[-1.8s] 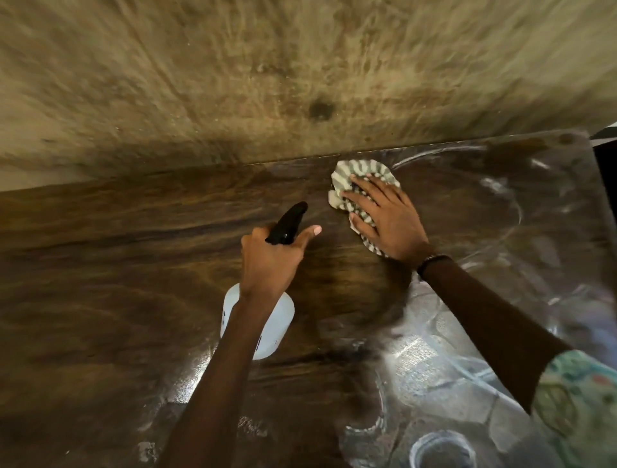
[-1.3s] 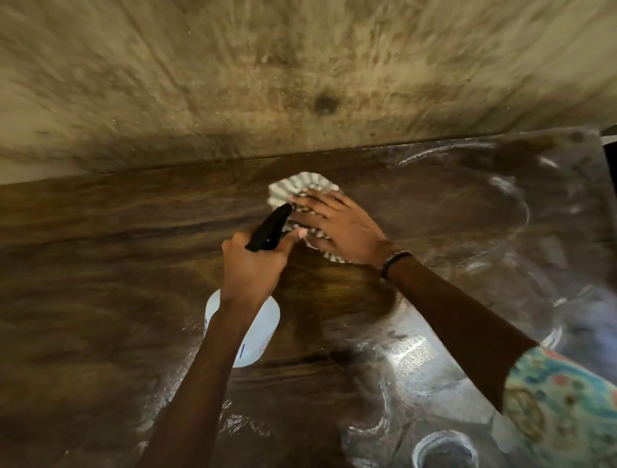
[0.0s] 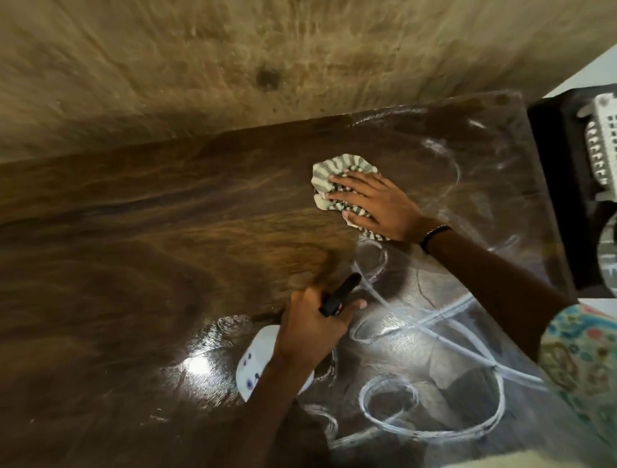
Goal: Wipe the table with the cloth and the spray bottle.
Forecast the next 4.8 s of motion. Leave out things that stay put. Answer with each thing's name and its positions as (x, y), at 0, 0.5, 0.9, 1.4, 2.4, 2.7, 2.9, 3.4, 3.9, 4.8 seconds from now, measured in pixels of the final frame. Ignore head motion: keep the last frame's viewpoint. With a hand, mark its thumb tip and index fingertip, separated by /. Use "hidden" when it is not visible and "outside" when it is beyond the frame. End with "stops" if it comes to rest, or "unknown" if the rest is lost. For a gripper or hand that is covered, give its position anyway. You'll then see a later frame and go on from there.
striped cloth: (347, 191) (350, 193) (327, 207) (356, 263) (317, 259) (345, 307) (355, 306) (354, 307) (343, 384) (378, 341)
white spray bottle with black nozzle: (286, 347) (268, 396) (250, 417) (232, 429) outside outside outside outside outside outside
left hand: (364, 299)/(339, 303) (340, 338)/(316, 337) (308, 346)/(293, 347) (290, 352)/(275, 368) (318, 402)/(304, 402) (363, 449)/(340, 446) (369, 453)/(344, 452) (334, 446)/(314, 456) outside/(305, 452) outside
right hand: (344, 211)/(329, 189) (347, 213)/(331, 191) (320, 231)/(310, 209) (351, 285)/(338, 262) (307, 278)/(299, 255) (346, 331)/(328, 308) (353, 327)/(337, 303) (349, 327)/(337, 302) (350, 414)/(330, 390) (367, 358)/(355, 331)

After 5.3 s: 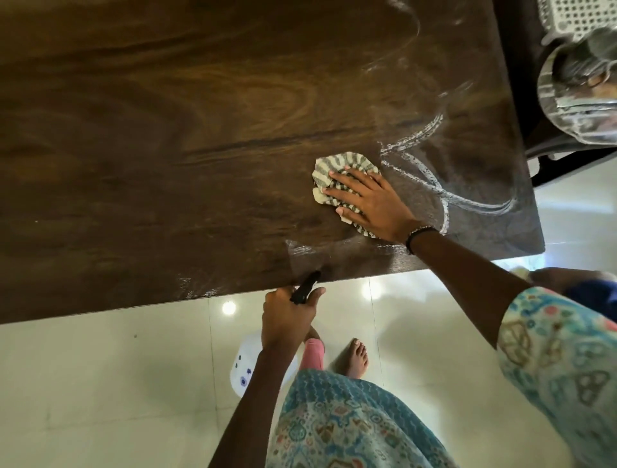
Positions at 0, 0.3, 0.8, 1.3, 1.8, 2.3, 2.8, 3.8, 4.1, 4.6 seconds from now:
striped cloth: (347, 188) (292, 224) (350, 209) (371, 217) (380, 206) (382, 204) (405, 233) (461, 243) (503, 239) (484, 218)
white spray bottle with black nozzle: (271, 353) (259, 353) (268, 361) (279, 336) (371, 329) (403, 323) (403, 315) (454, 291) (447, 289) (437, 263)
left hand: (324, 284)/(307, 293) (302, 281)/(291, 286) (307, 288)/(296, 293) (339, 282)/(323, 283) (438, 293)/(411, 301) (461, 283)/(433, 292) (437, 268)/(427, 272) (532, 259)/(505, 263) (519, 251)/(488, 258) (494, 213)/(467, 227)
right hand: (341, 208)/(328, 188) (289, 251)/(274, 232) (340, 228)/(331, 205) (367, 234)/(354, 215) (388, 228)/(366, 213) (387, 226)/(365, 212) (406, 259)/(390, 242) (469, 274)/(457, 250) (501, 260)/(486, 240) (483, 240)/(466, 221)

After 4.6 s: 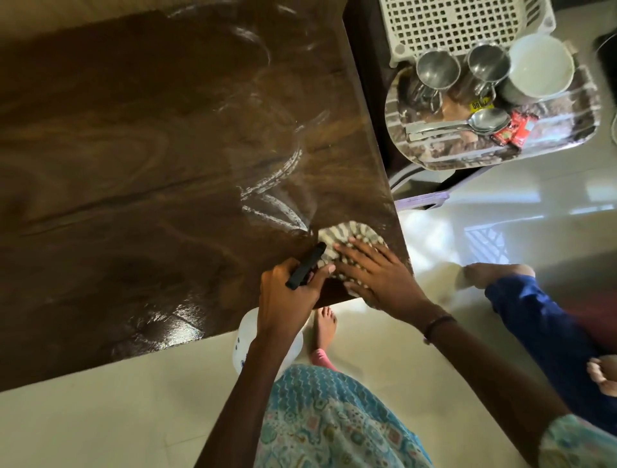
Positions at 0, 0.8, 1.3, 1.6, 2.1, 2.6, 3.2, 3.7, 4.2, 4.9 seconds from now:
striped cloth: (351, 254) (331, 236) (316, 194) (246, 203) (247, 171) (316, 203) (350, 144) (341, 143) (303, 128) (235, 107)
white spray bottle with black nozzle: (275, 325) (231, 302) (200, 284) (197, 267) (200, 253) (274, 241) (271, 220) (249, 203) (227, 207) (199, 182)
left hand: (332, 264)/(313, 278) (287, 239)/(269, 260) (253, 221)/(241, 247) (244, 201)/(238, 223) (246, 189)/(239, 205) (339, 186)/(324, 195) (325, 163)/(311, 179) (297, 142)/(284, 162) (260, 136)/(252, 162) (232, 111)/(225, 143)
right hand: (349, 279)/(336, 258) (327, 257)/(315, 239) (307, 212)/(298, 192) (251, 229)/(240, 217) (248, 198)/(231, 178) (325, 234)/(319, 225) (335, 161)/(333, 140) (332, 161)/(322, 142) (296, 146)/(287, 128) (234, 131)/(220, 114)

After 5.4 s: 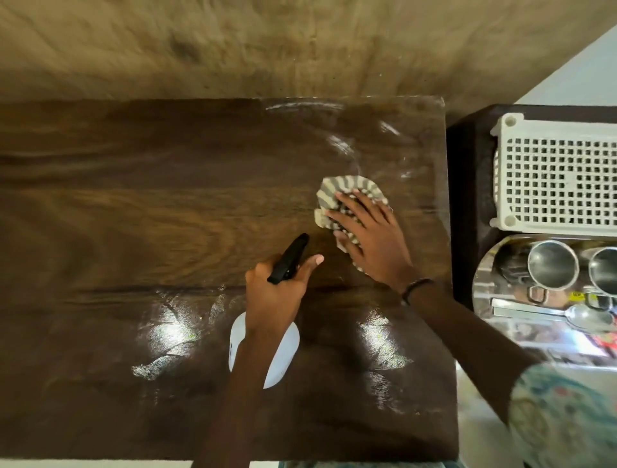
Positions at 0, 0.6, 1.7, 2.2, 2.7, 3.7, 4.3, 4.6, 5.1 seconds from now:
striped cloth: (352, 214) (399, 252) (375, 204) (353, 173) (405, 184) (271, 113) (411, 129) (420, 176) (420, 266)
white spray bottle with black nozzle: (268, 326) (327, 275) (308, 247) (312, 228) (318, 213) (231, 231) (227, 242) (232, 261) (237, 334)
left hand: (321, 256)/(303, 270) (398, 221)/(370, 229) (368, 189)/(350, 196) (376, 172)/(352, 177) (387, 151)/(347, 149) (281, 152)/(248, 158) (279, 167)/(251, 170) (289, 186)/(261, 191) (299, 257)/(268, 269)
right hand: (340, 230)/(331, 210) (380, 271)/(375, 247) (367, 226)/(357, 205) (348, 203)/(341, 184) (390, 197)/(385, 175) (256, 133)/(250, 109) (389, 127)/(397, 110) (397, 178)/(411, 159) (396, 266)/(409, 245)

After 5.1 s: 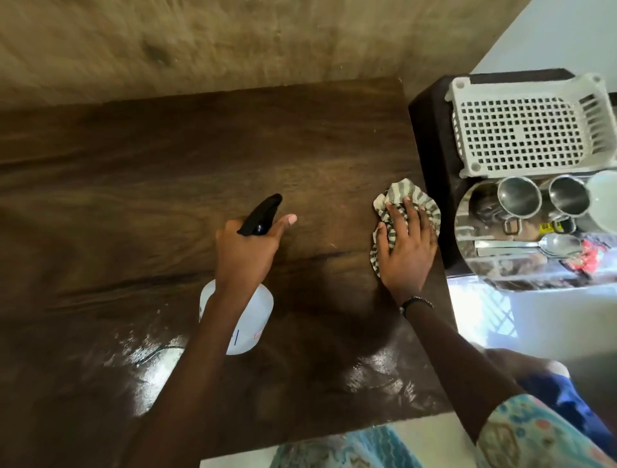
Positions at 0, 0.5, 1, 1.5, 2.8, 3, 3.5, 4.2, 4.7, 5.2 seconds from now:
striped cloth: (405, 223) (429, 340) (329, 373) (348, 252) (229, 155) (178, 137) (3, 139) outside (36, 214) outside
white spray bottle with black nozzle: (240, 293) (247, 408) (214, 428) (165, 342) (0, 299) outside outside outside outside outside
left hand: (293, 211)/(263, 225) (302, 318)/(272, 321) (268, 338)/(245, 341) (224, 264)/(214, 273) (56, 209)/(49, 226) outside outside outside outside outside
right hand: (383, 226)/(392, 206) (405, 345)/(415, 320) (305, 392)/(311, 361) (318, 254)/(331, 233) (203, 165)/(212, 141) (150, 149)/(161, 126) outside outside (16, 230)/(29, 202) outside

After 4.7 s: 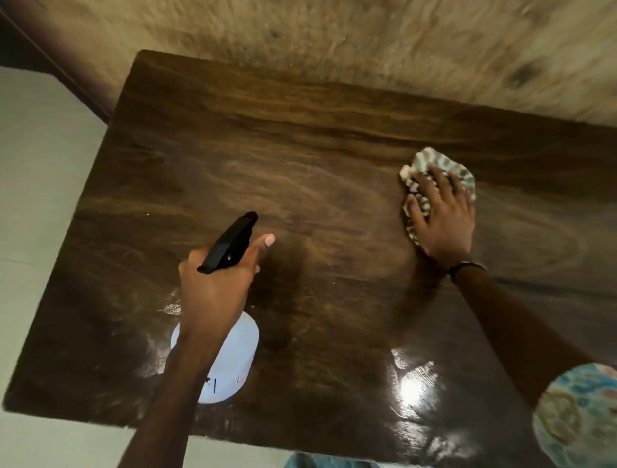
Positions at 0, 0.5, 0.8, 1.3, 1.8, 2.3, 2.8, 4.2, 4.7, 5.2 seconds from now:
striped cloth: (437, 191) (364, 239) (365, 309) (528, 374) (294, 372) (81, 358) (152, 142) (175, 329) (222, 260) (210, 267)
white spray bottle with black nozzle: (218, 328) (272, 430) outside outside outside outside outside outside (58, 306) (82, 286)
left hand: (269, 232)/(240, 245) (329, 321)/(291, 337) (349, 351)/(303, 362) (347, 407)/(333, 425) (222, 410)/(206, 427) (42, 316)/(41, 321) (37, 213)/(32, 230) (1, 309)/(15, 326) (94, 249)/(67, 233) (111, 260)/(74, 234)
right hand: (411, 201)/(416, 177) (339, 259)/(341, 233) (355, 336)/(343, 305) (495, 382)/(499, 350) (261, 403)/(264, 365) (106, 381)/(102, 351) (134, 157)/(132, 137) (162, 356)/(151, 327) (195, 278)/(205, 246) (179, 293)/(189, 260)

